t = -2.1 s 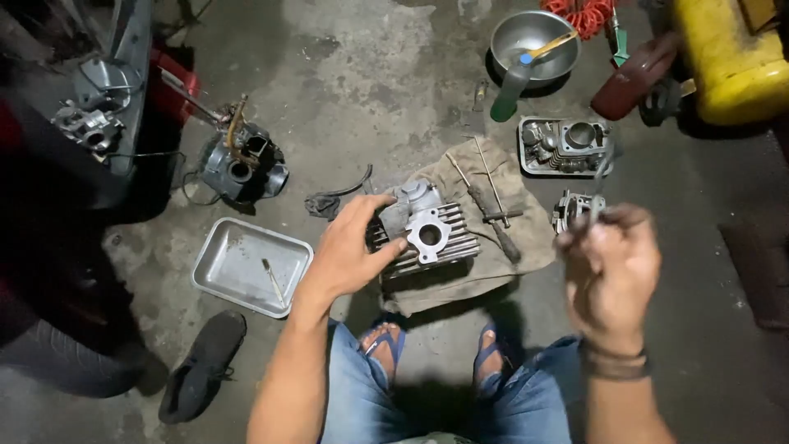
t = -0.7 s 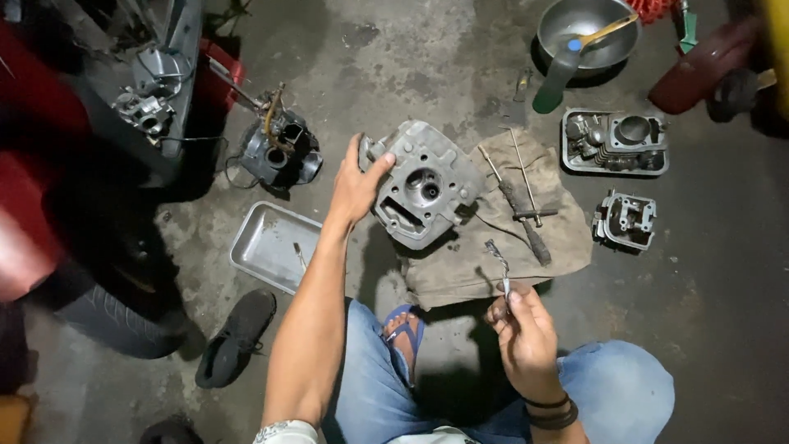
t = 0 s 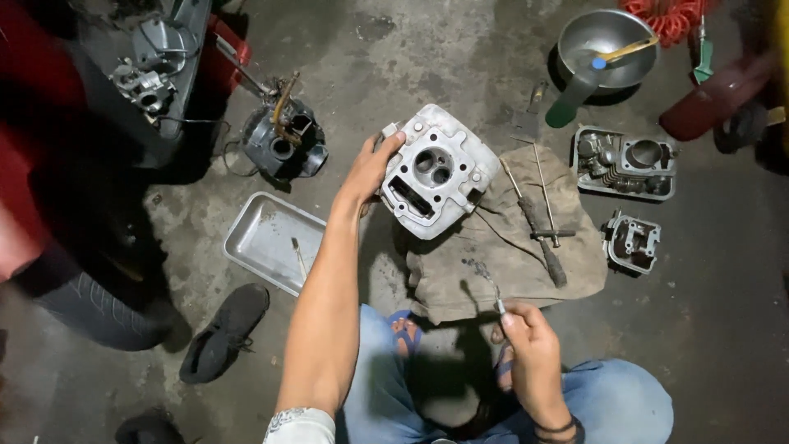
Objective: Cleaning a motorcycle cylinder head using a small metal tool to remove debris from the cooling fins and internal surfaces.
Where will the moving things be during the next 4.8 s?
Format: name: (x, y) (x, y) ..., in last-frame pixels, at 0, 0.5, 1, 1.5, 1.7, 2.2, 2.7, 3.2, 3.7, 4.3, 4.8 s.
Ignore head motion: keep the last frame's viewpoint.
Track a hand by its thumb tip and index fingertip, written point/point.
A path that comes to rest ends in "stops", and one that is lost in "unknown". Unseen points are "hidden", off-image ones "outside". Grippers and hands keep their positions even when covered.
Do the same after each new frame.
finned silver cylinder head: (435, 170) (441, 170) (443, 177) (444, 178) (444, 178) (443, 178) (444, 177) (443, 177) (442, 176) (442, 177) (463, 212)
small metal cleaning tool: (496, 296) (455, 182) (452, 181) (457, 182) (449, 192) (469, 175) (473, 186) (476, 180) (460, 196) (457, 197) (506, 230)
left hand: (397, 138)/(390, 138) (411, 133)/(381, 136) (420, 139)/(385, 133) (419, 141)/(383, 133) (419, 142)/(383, 133) (419, 144)/(382, 134) (420, 142)/(383, 133) (417, 142)/(383, 133) (418, 139)/(381, 132) (418, 143)/(377, 133) (485, 209)/(414, 156)
right hand: (512, 318)/(503, 307) (468, 194)/(476, 187) (458, 185)/(471, 197) (471, 192)/(478, 192) (464, 204)/(468, 198) (480, 182)/(479, 176) (485, 193)/(488, 188) (489, 189)/(491, 181) (469, 205)/(480, 204) (472, 208)/(477, 200) (512, 242)/(516, 234)

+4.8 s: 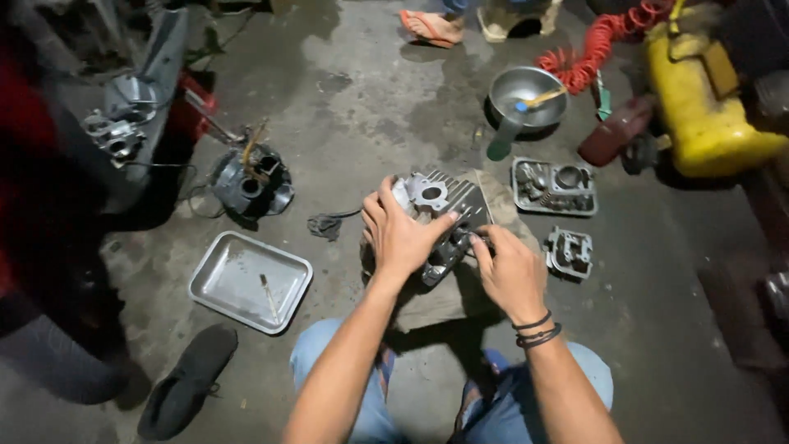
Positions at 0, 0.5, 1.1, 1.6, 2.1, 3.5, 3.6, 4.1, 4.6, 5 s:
finned silver cylinder head: (436, 220) (450, 226) (436, 222) (438, 223) (439, 227) (440, 227) (441, 226) (440, 225) (448, 226) (468, 231)
small metal cleaning tool: (472, 233) (478, 257) (470, 239) (468, 243) (467, 245) (474, 250) (473, 251) (511, 252) (530, 249) (543, 210)
left hand: (455, 215)/(392, 177) (477, 237)/(414, 186) (447, 214)/(384, 185) (452, 223)/(387, 188) (458, 229)/(392, 189) (458, 229)/(394, 188) (459, 229)/(394, 189) (453, 225)/(391, 188) (453, 225)/(411, 189) (456, 230)/(441, 200)
right hand: (478, 242)/(480, 236) (480, 268)/(484, 260) (474, 249)/(478, 245) (473, 249)/(476, 257) (469, 248)/(470, 252) (484, 246)/(483, 254) (479, 249)/(482, 254) (527, 256)/(523, 261) (539, 256)/(539, 252) (551, 224)/(561, 215)

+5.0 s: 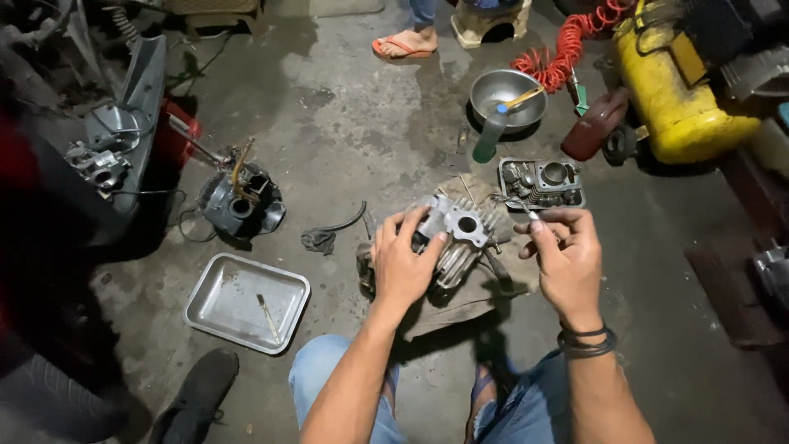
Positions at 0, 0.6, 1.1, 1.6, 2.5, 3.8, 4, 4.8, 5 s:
finned silver cylinder head: (456, 238) (449, 243) (447, 243) (452, 243) (450, 241) (435, 246) (429, 246) (423, 249) (422, 250)
small metal cleaning tool: (528, 212) (491, 225) (502, 222) (563, 219) (536, 215) (523, 224) (509, 232) (511, 227) (513, 226)
left hand: (445, 238)/(427, 209) (403, 224)/(398, 210) (401, 218)/(400, 209) (401, 223)/(391, 205) (447, 218)/(444, 203) (421, 252)/(427, 248) (419, 249)/(420, 246) (413, 255)/(415, 251) (412, 257)/(414, 252)
right hand: (536, 225)/(545, 215) (500, 230)/(497, 223) (518, 224)/(515, 219) (575, 229)/(580, 222) (540, 219)/(546, 208) (522, 223)/(525, 220) (504, 229)/(509, 227) (509, 227)/(511, 221) (510, 225)/(513, 221)

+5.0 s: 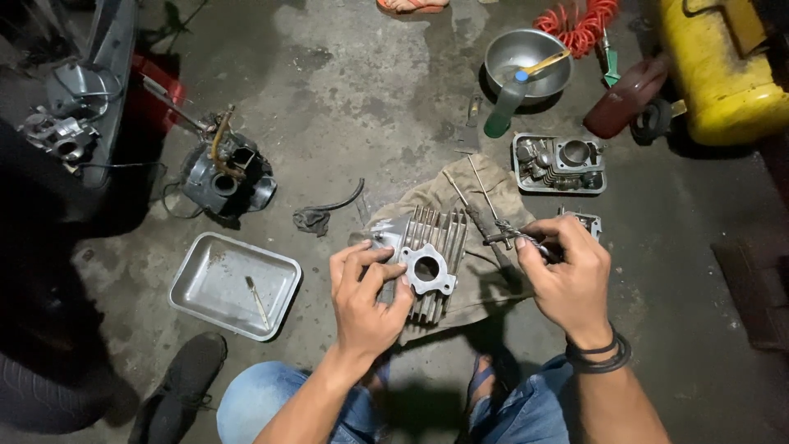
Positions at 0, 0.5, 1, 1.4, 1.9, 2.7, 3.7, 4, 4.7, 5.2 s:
finned silver cylinder head: (417, 263) (418, 260) (414, 267) (399, 273) (398, 263) (397, 268) (400, 269) stops
small metal cleaning tool: (525, 239) (521, 248) (516, 249) (469, 285) (420, 275) (407, 238) (421, 239) (421, 243) (417, 264) (429, 247)
left hand: (403, 274)/(405, 270) (401, 272)/(407, 268) (397, 275)/(400, 275) (358, 283)/(358, 283) (365, 265)/(357, 242) (381, 262)/(376, 236) (382, 261)/(378, 236) (383, 260)/(379, 234) (384, 257)/(380, 233) (392, 259)/(389, 231)
right hand: (523, 237)/(526, 233) (511, 245)/(516, 241) (509, 246)/(511, 241) (467, 287)/(467, 277) (428, 279)/(422, 269) (416, 240)/(415, 234) (429, 241)/(429, 232) (427, 245)/(425, 238) (427, 259)/(421, 257) (427, 245)/(434, 237)

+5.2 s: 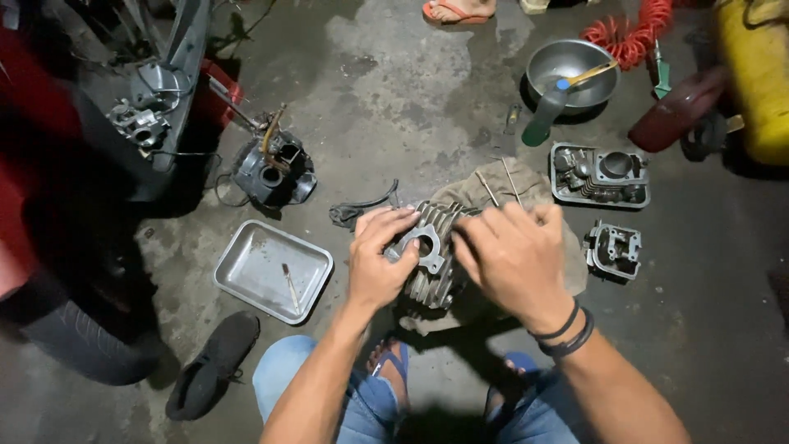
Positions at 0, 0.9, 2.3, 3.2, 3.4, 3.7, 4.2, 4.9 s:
small metal cleaning tool: (454, 229) (454, 254) (459, 232) (448, 245) (450, 225) (434, 226) (439, 221) (438, 231)
left hand: (420, 243)/(418, 216) (424, 243)/(423, 217) (423, 228)/(429, 206) (426, 227)/(432, 206) (416, 222)/(422, 201) (413, 220)/(419, 200) stops
right hand: (452, 228)/(460, 221) (459, 261)/(463, 251) (463, 236)/(467, 233) (457, 246)/(458, 243) (459, 228)/(459, 222) (439, 228)/(438, 222) (446, 222)/(445, 216) (446, 230)/(443, 225)

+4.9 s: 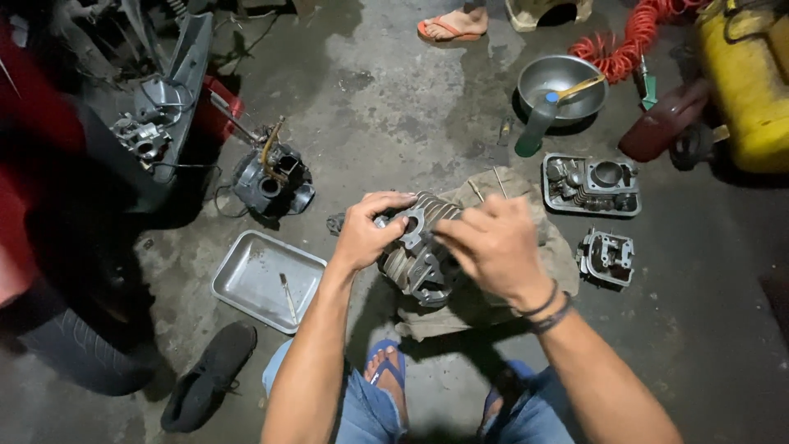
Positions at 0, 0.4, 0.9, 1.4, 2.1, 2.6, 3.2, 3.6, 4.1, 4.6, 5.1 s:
small metal cleaning tool: (433, 233) (435, 225) (435, 203) (438, 215) (451, 209) (443, 234) (443, 232) (452, 214) (448, 216) (452, 218) (444, 236)
right hand: (440, 232)/(438, 228) (440, 229)/(436, 218) (440, 207)/(446, 203) (446, 219)/(448, 215) (456, 217)/(461, 208) (450, 240)/(456, 234) (453, 240)/(455, 233) (455, 222)/(465, 218) (453, 220)/(461, 218) (460, 227)/(464, 219) (444, 242)/(452, 240)

